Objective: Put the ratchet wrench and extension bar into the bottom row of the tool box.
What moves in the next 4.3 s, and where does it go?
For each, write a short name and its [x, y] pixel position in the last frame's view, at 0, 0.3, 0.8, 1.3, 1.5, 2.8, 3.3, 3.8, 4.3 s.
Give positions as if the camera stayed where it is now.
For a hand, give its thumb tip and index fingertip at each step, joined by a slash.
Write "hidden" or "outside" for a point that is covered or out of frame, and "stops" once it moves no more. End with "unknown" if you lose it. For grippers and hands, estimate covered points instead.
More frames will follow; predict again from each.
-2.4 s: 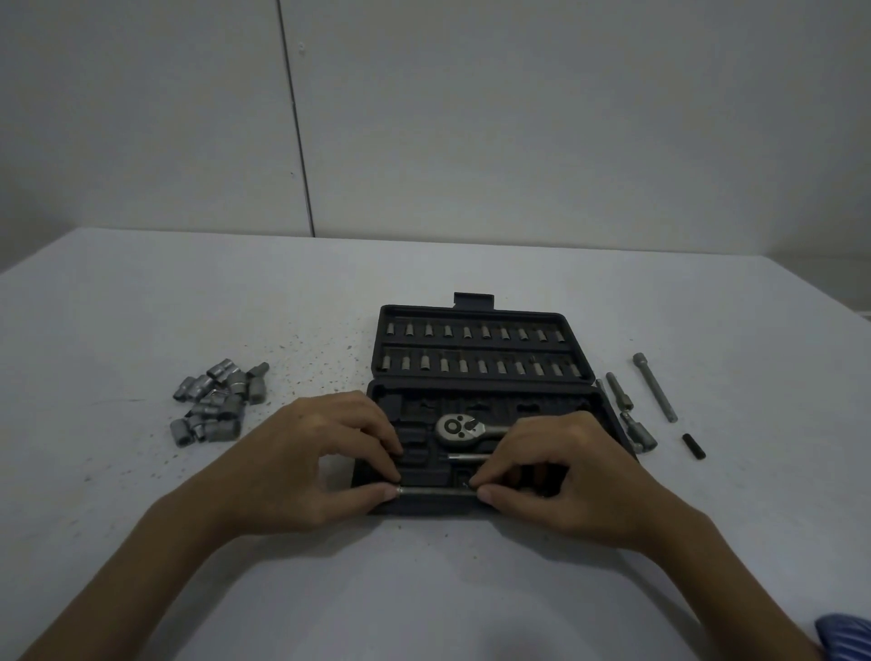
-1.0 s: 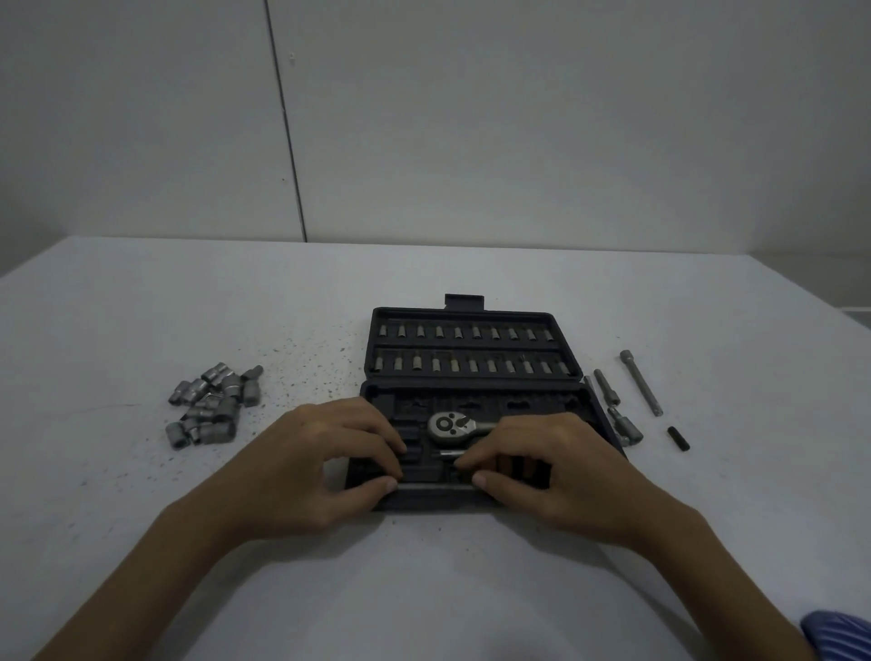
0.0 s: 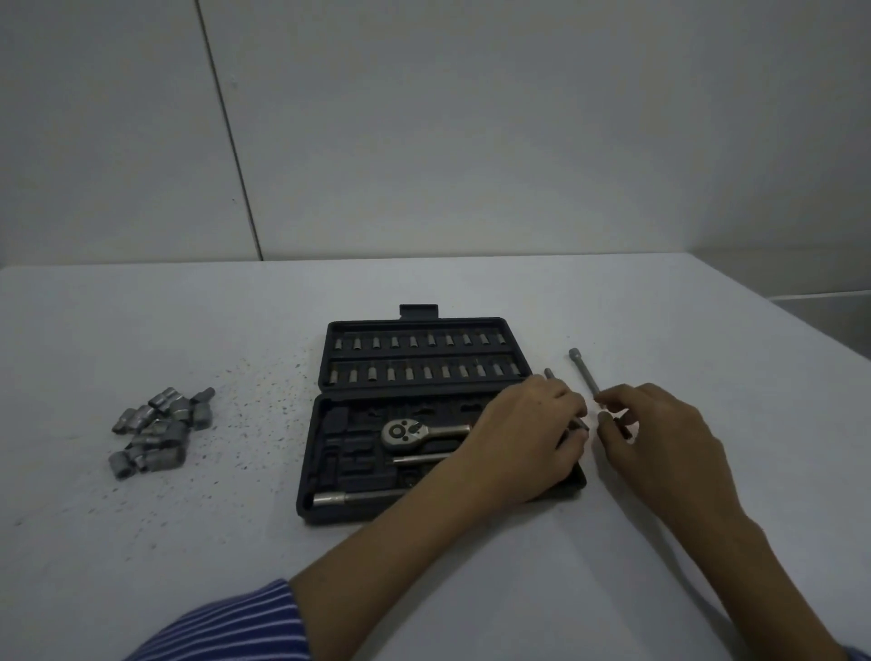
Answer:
small black bit adapter: hidden hidden [565, 426] [538, 465] [541, 476] [537, 485] [539, 484] hidden hidden
left hand: [585, 421]/[580, 408] [585, 424]/[580, 411] [535, 411]/[542, 405] [510, 434]/[519, 430] [510, 435]/[518, 431] [514, 446]/[521, 443] [519, 448]/[523, 440] [526, 432]/[529, 424] [552, 381]/[548, 372]
right hand: [604, 417]/[597, 402] [617, 423]/[609, 410] [573, 431]/[558, 406] [544, 476]/[526, 458] [549, 479]/[531, 475] [571, 503]/[537, 502] [570, 503]/[536, 483] [556, 477]/[533, 465] [567, 389]/[560, 377]

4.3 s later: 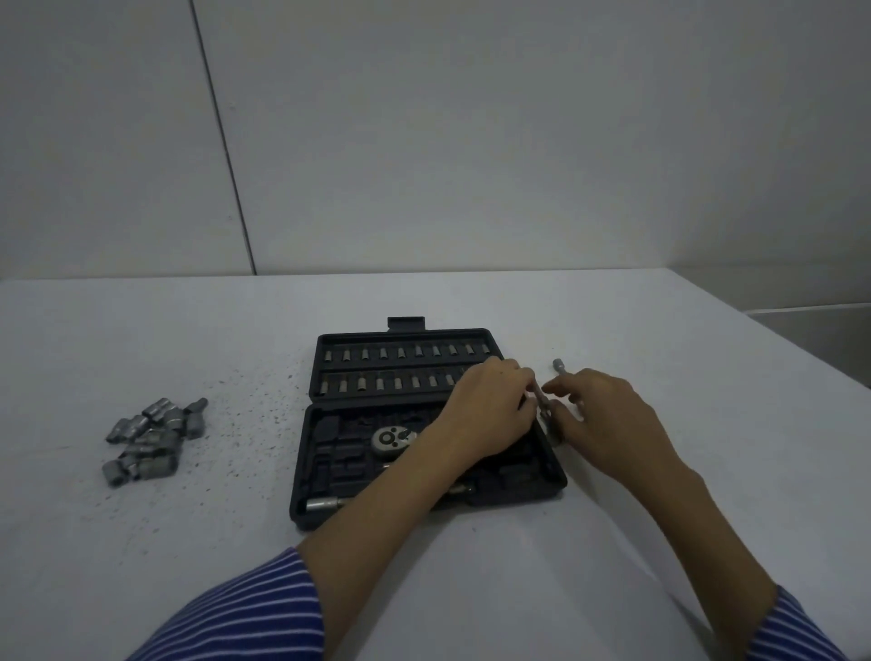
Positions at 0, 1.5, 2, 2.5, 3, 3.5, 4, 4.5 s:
medium steel extension bar: [562, 371] [475, 363] [362, 388] [352, 426] [344, 468] [348, 473] [351, 475] [354, 477]
left hand: [534, 389]/[531, 382] [452, 359]/[468, 334] [355, 394]/[365, 377] [335, 435]/[342, 416] [323, 485]/[326, 472] stops
right hand: [549, 397]/[542, 386] [489, 367]/[476, 364] [399, 396]/[385, 389] [389, 446]/[375, 427] [376, 473]/[362, 463] [380, 477]/[363, 472] [387, 469]/[368, 465] [381, 477]/[366, 475]

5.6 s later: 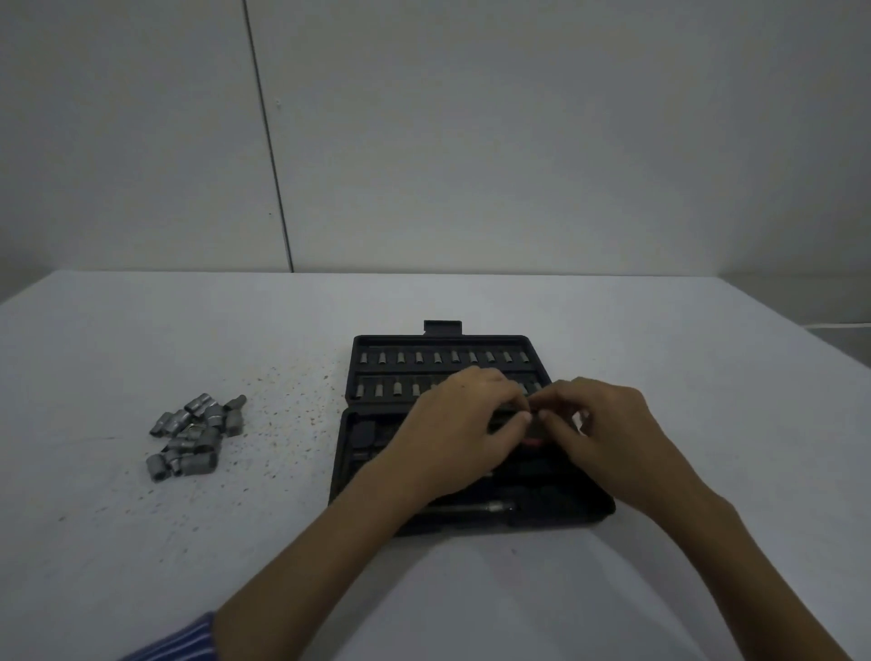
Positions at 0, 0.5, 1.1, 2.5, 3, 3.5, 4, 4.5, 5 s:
short steel extension bar: [575, 405] [575, 405] [574, 394] [386, 434] [377, 453] stops
left hand: [530, 412]/[525, 413] [566, 408]/[555, 391] [562, 402]/[555, 387] [377, 434]/[384, 424] [368, 455]/[370, 446] [368, 452]/[370, 450] [375, 448]/[382, 445] [451, 423]/[459, 407] [553, 413]/[546, 389]
right hand: [541, 414]/[523, 402] [575, 390]/[576, 384] [572, 395]/[572, 388] [398, 443]/[392, 426] [396, 449]/[390, 442] [394, 449]/[391, 447] [395, 451]/[388, 439] [456, 431]/[448, 409] [556, 393]/[548, 389]

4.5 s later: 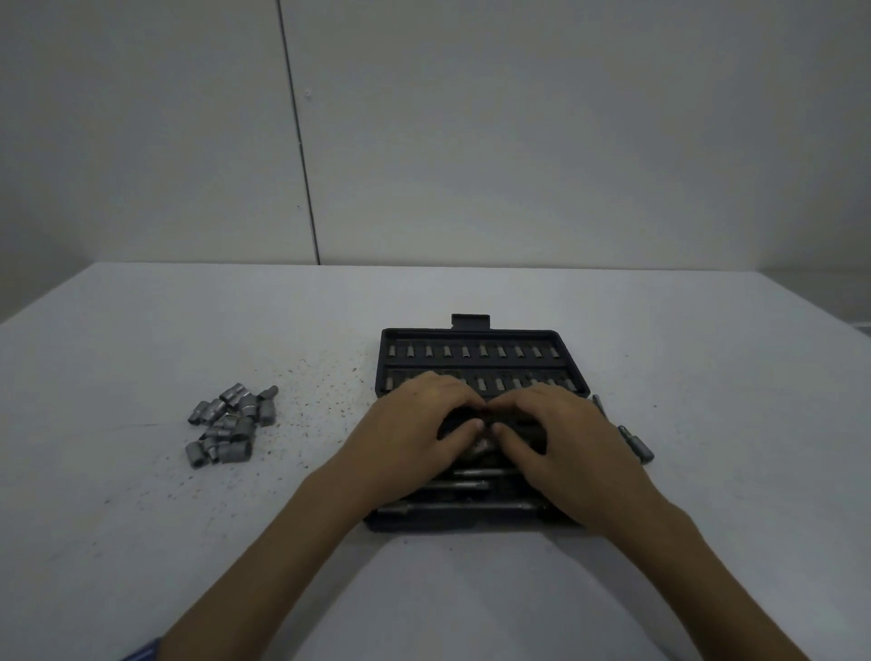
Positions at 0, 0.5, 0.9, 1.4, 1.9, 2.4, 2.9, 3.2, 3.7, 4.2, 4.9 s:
steel sliding T-handle bar: [600, 408] [600, 408] [600, 408] [626, 420] [610, 391] [533, 393] [522, 419] [524, 447] [530, 482] [530, 484] [529, 489]
left hand: [485, 419]/[491, 402] [588, 411]/[581, 386] [597, 409]/[586, 393] [595, 405]/[589, 384] [573, 374]/[572, 340] [507, 381]/[521, 369] [473, 405]/[484, 392] [477, 446]/[482, 433] [495, 490]/[493, 480] stops
right hand: [489, 427]/[481, 404] [590, 390]/[581, 386] [591, 392]/[601, 389] [603, 374]/[602, 372] [572, 348]/[573, 342] [511, 374]/[523, 374] [541, 435]/[532, 429] [550, 450]/[546, 445] [561, 477]/[565, 479] [564, 473]/[569, 480] [571, 473]/[576, 482]

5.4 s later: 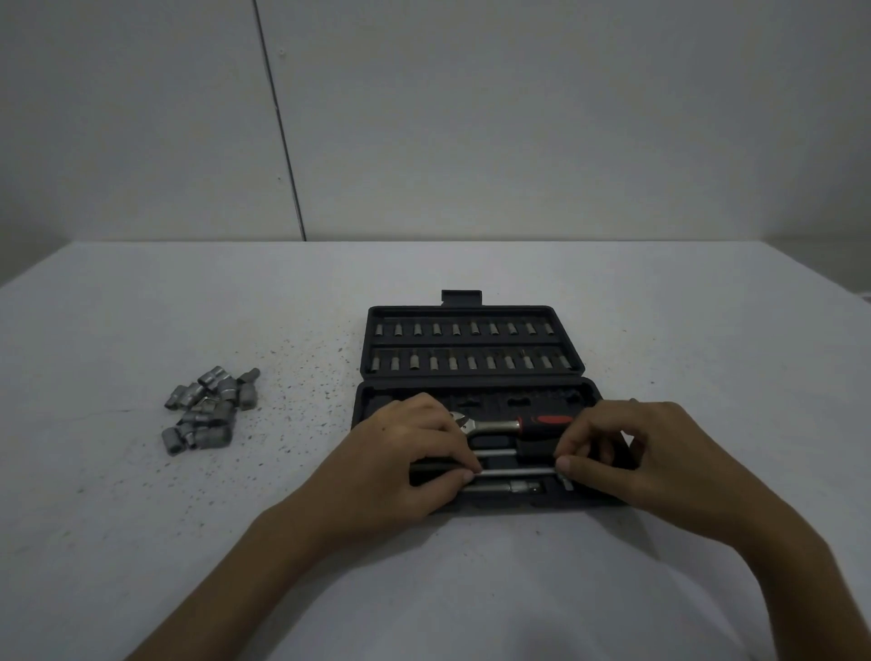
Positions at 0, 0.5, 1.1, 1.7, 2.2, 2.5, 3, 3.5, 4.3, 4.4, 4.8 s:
steel universal joint: [643, 413] [643, 413] [642, 409] [642, 406] [610, 385] [538, 372] [445, 369] [415, 413] [397, 447] stops
left hand: [476, 471]/[485, 469] [479, 466]/[495, 462] [589, 432]/[589, 414] [628, 413]/[616, 398] [607, 391]/[605, 357] [541, 375]/[549, 345] [445, 372]/[452, 354] [409, 412]/[414, 402] [397, 447]/[397, 443] stops
right hand: [558, 466]/[567, 472] [560, 465]/[561, 467] [622, 394]/[612, 392] [633, 408]/[630, 396] [611, 393]/[608, 375] [536, 369]/[542, 328] [443, 383]/[452, 359] [426, 425]/[416, 399] [414, 447]/[411, 436] stops

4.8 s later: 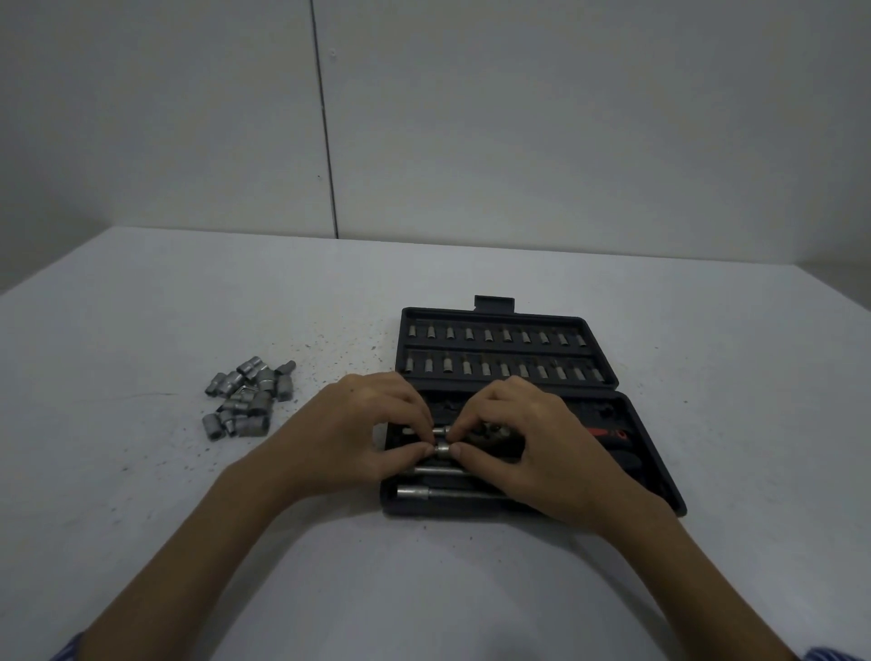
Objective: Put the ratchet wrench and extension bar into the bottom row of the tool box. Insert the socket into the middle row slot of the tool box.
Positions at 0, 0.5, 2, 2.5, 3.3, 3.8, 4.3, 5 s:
chrome socket: [265, 382] [265, 382] [265, 382] [266, 378] [413, 359] [460, 377] [438, 407] [437, 405]
left hand: [433, 449]/[435, 447] [431, 447]/[437, 439] [273, 378]/[258, 372] [289, 365]/[270, 364] [424, 367]/[423, 350] [401, 375]/[415, 365] [398, 382]/[414, 375] [401, 382]/[418, 376]
right hand: [449, 450]/[446, 442] [445, 447]/[443, 441] [329, 413]/[322, 411] [329, 413]/[318, 411] [418, 346]/[405, 346] [454, 357]/[454, 359] [436, 387]/[429, 391] [444, 391]/[444, 389]

